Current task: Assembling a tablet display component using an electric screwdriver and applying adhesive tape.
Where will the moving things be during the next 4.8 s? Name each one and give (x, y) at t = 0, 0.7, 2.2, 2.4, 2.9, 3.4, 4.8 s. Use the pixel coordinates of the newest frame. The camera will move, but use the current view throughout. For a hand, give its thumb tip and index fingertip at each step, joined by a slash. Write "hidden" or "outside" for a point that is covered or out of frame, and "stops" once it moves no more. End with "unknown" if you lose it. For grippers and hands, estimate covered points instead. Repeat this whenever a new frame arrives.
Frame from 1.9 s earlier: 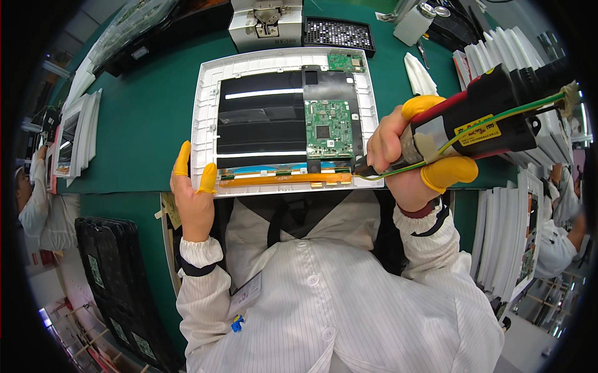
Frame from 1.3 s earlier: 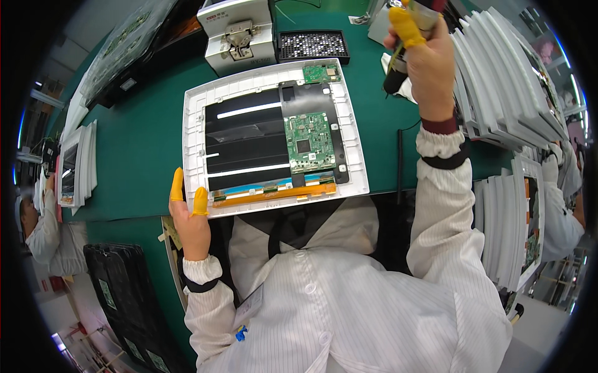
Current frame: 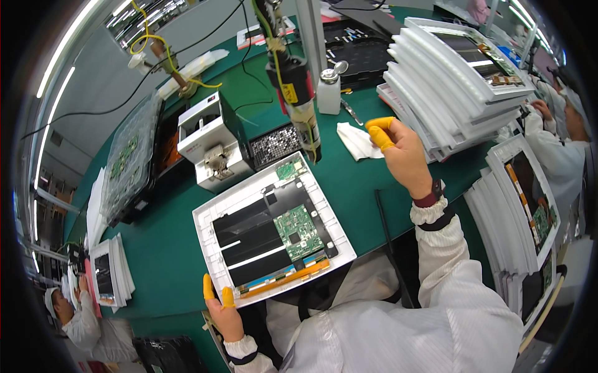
white wiping cloth: (357, 142) (346, 115) (340, 275) (345, 271) (318, 266) (360, 84) (374, 216)
left hand: (225, 288)/(207, 276) (205, 273)/(196, 261) (329, 266)/(325, 256) (329, 264)/(330, 254) (317, 262)/(317, 249) (198, 280)/(195, 273) (295, 285)/(285, 261)
right hand: (369, 135)/(370, 125) (355, 121)/(358, 115) (328, 257)/(317, 237) (334, 259)/(323, 251) (322, 259)/(318, 258) (355, 89)/(353, 82) (376, 216)/(365, 205)

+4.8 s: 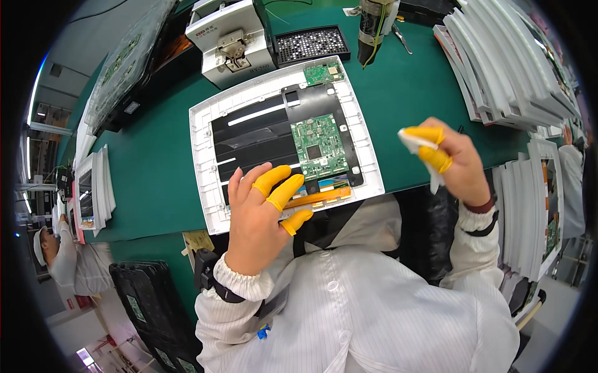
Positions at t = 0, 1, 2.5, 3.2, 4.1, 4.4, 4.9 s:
white wiping cloth: (420, 149) (340, 165) (340, 186) (335, 189) (358, 184) (352, 185) (379, 168)
orange flex ribbon cable: (308, 199) hidden (325, 194) (241, 213) (247, 211) stops
left hand: (299, 213)/(295, 180) (307, 197)/(303, 185) (324, 193)/(315, 175) (325, 192)/(316, 174) (335, 189)/(328, 166) stops
right hand: (417, 151)/(407, 134) (352, 173)/(335, 166) (371, 184)/(361, 183) (365, 187)/(357, 186) (382, 186)/(374, 184) (378, 188)/(368, 184) (392, 173)/(384, 169)

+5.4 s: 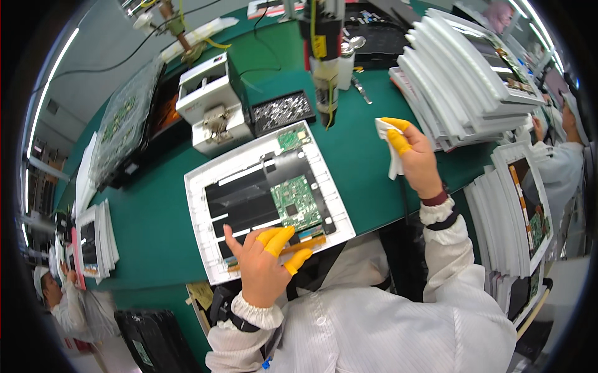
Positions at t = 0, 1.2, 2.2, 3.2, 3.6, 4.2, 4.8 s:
white wiping cloth: (391, 145) (366, 131) stops
orange flex ribbon cable: (301, 246) (308, 244) (319, 241) (305, 243) stops
left hand: (304, 253)/(289, 233) (291, 249)/(290, 231) (302, 229)/(305, 224) (288, 229)/(286, 225) (277, 228)/(274, 221) (281, 233)/(280, 227) (273, 231)/(272, 222)
right hand: (388, 133)/(378, 124) (334, 244)/(338, 233) (359, 204)/(356, 194) unknown

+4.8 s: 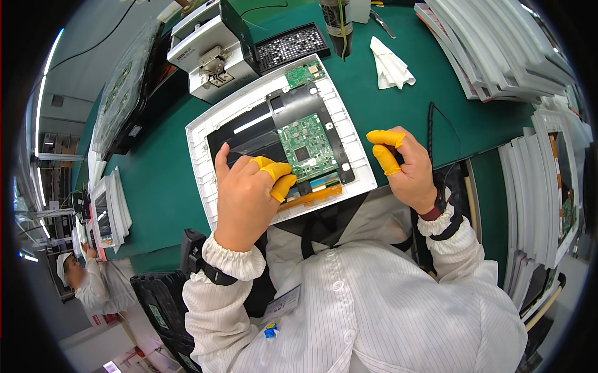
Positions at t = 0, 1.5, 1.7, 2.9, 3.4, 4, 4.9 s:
orange flex ribbon cable: (301, 200) (320, 197) (319, 197) (325, 198) (321, 198) (329, 195) (330, 193)
left hand: (281, 179)/(281, 169) (315, 191)/(318, 178) (316, 187)/(320, 175) (319, 187)/(320, 177) (311, 189)/(312, 181) (310, 194)/(310, 186) (312, 194)/(308, 198)
right hand: (376, 151)/(373, 137) (350, 176)/(346, 171) (349, 174)/(343, 167) (348, 179)/(355, 173) (346, 176)/(348, 166) stops

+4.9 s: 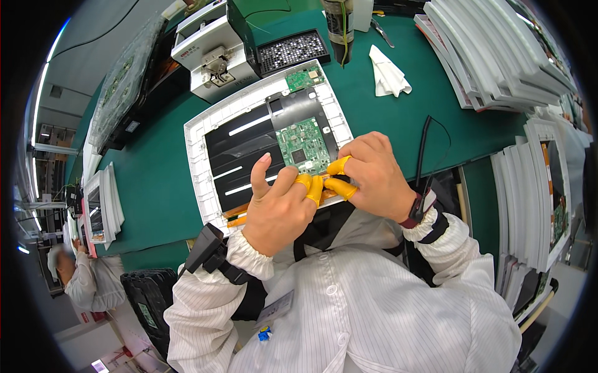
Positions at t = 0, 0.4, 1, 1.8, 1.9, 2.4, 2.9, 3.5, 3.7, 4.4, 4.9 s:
right hand: (342, 181)/(343, 173) (338, 182)/(339, 171) (346, 182)/(352, 179) (349, 185)/(354, 183) (350, 185)/(355, 183) (352, 191)/(358, 187) (349, 189)/(351, 185) (353, 187)/(355, 185) (354, 185)/(357, 180) (349, 184)/(349, 179) (348, 186)/(352, 181)

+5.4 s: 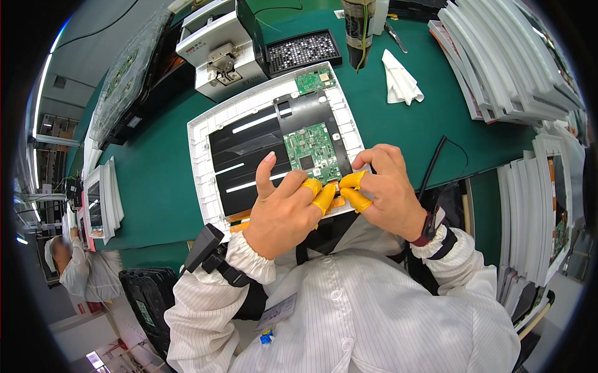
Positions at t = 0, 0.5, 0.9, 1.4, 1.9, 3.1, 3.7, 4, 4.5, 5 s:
right hand: (353, 193)/(361, 190) (357, 194)/(362, 192) (357, 194)/(363, 190) (352, 189)/(353, 181) stops

